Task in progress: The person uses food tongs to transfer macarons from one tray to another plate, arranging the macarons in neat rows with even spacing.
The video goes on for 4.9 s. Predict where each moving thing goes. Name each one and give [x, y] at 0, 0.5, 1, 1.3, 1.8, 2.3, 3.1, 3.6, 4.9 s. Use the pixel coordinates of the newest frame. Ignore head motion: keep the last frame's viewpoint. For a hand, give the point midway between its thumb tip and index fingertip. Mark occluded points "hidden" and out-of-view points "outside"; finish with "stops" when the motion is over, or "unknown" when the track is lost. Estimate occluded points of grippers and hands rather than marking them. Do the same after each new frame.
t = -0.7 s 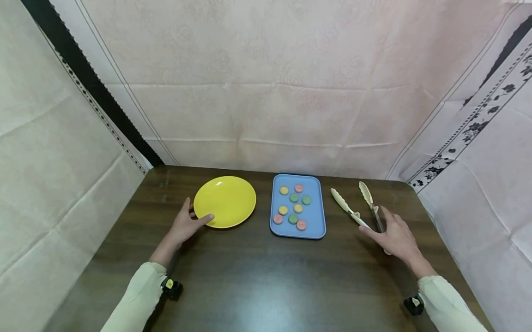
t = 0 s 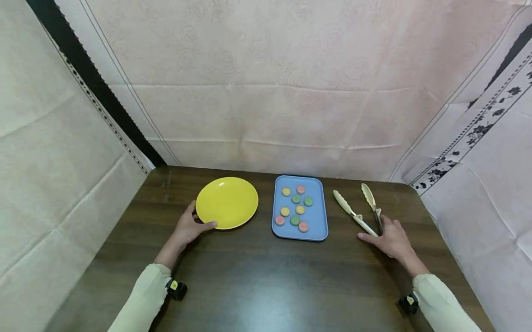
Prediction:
cream and steel food tongs: [367, 214] [367, 214] [368, 212] [370, 210] [375, 208] [362, 215] [345, 224] [342, 225] [338, 226]
right hand: [368, 225] [372, 223] [372, 219] [377, 218] [384, 216] [371, 222] [355, 229] [351, 230] [348, 231]

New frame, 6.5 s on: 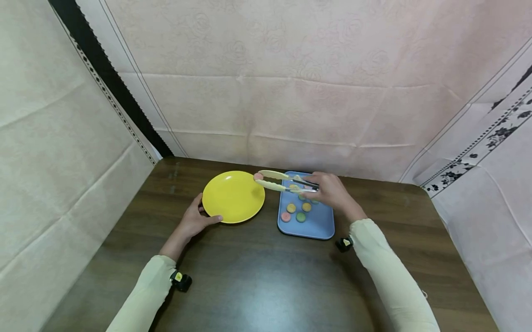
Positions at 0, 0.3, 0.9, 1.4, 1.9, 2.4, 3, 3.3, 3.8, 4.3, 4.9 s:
cream and steel food tongs: [291, 184] [275, 180] [257, 183] [249, 186] [253, 184] [284, 183] [321, 203] [329, 214] [334, 224] stops
pink macaron: [258, 176] [245, 175] [230, 180] [225, 183] stops
right hand: [299, 187] [283, 184] [264, 187] [257, 188] [261, 187] [292, 188] [331, 209] [337, 221] [343, 231] stops

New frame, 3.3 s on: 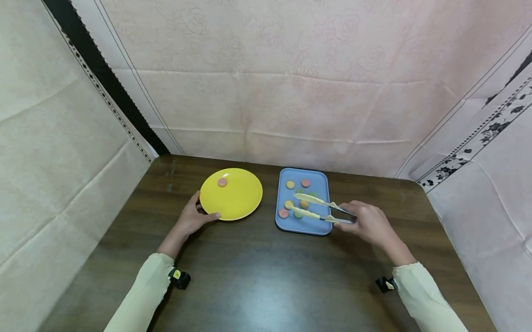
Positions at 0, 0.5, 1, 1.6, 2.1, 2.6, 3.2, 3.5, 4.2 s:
cream and steel food tongs: [326, 210] [332, 220] [332, 222] [331, 223] [331, 221] [329, 209] [310, 191] [297, 185] [277, 177]
green macaron: [298, 215] [298, 215] [298, 215] [299, 213] [299, 210] [295, 199] [276, 181] [265, 176] [248, 172]
right hand: [335, 217] [340, 227] [339, 230] [339, 230] [339, 227] [337, 216] [319, 197] [307, 189] [285, 181]

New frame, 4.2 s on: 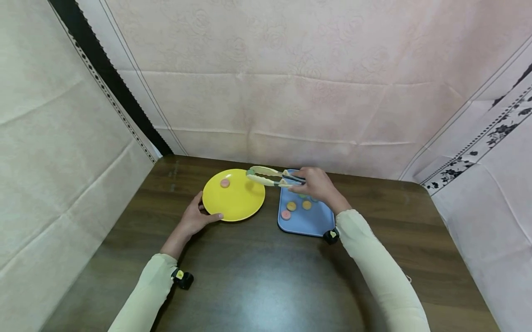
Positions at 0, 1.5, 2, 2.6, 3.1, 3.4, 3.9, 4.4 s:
cream and steel food tongs: [279, 178] [259, 182] [262, 181] [299, 180] [326, 195] [332, 205] [336, 213] [336, 215]
green macaron: [251, 172] [235, 180] stops
right hand: [287, 182] [267, 187] [272, 185] [308, 184] [335, 202] [341, 211] [345, 220] [345, 222]

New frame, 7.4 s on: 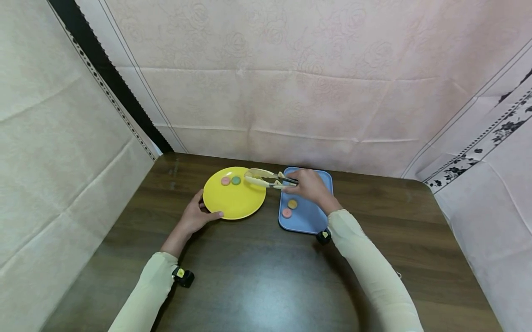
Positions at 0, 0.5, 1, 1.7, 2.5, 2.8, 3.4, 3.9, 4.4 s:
cream and steel food tongs: [274, 180] [271, 182] [271, 182] [307, 186] [329, 212] [326, 214] [324, 213] [322, 213] [321, 205]
right hand: [281, 185] [279, 188] [279, 187] [316, 192] [337, 217] [334, 220] [332, 219] [330, 219] [329, 212]

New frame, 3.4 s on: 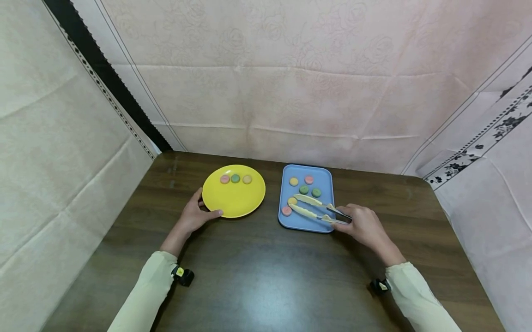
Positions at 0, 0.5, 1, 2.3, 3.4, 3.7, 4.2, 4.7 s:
cream and steel food tongs: [323, 211] [322, 211] [321, 203] [263, 182] [248, 187] [250, 187] [282, 179] [324, 197]
yellow macaron: [292, 201] [292, 201] [291, 192] [235, 176] [224, 186] stops
right hand: [332, 217] [330, 217] [329, 209] [273, 186] [256, 190] [259, 189] [292, 186] [332, 203]

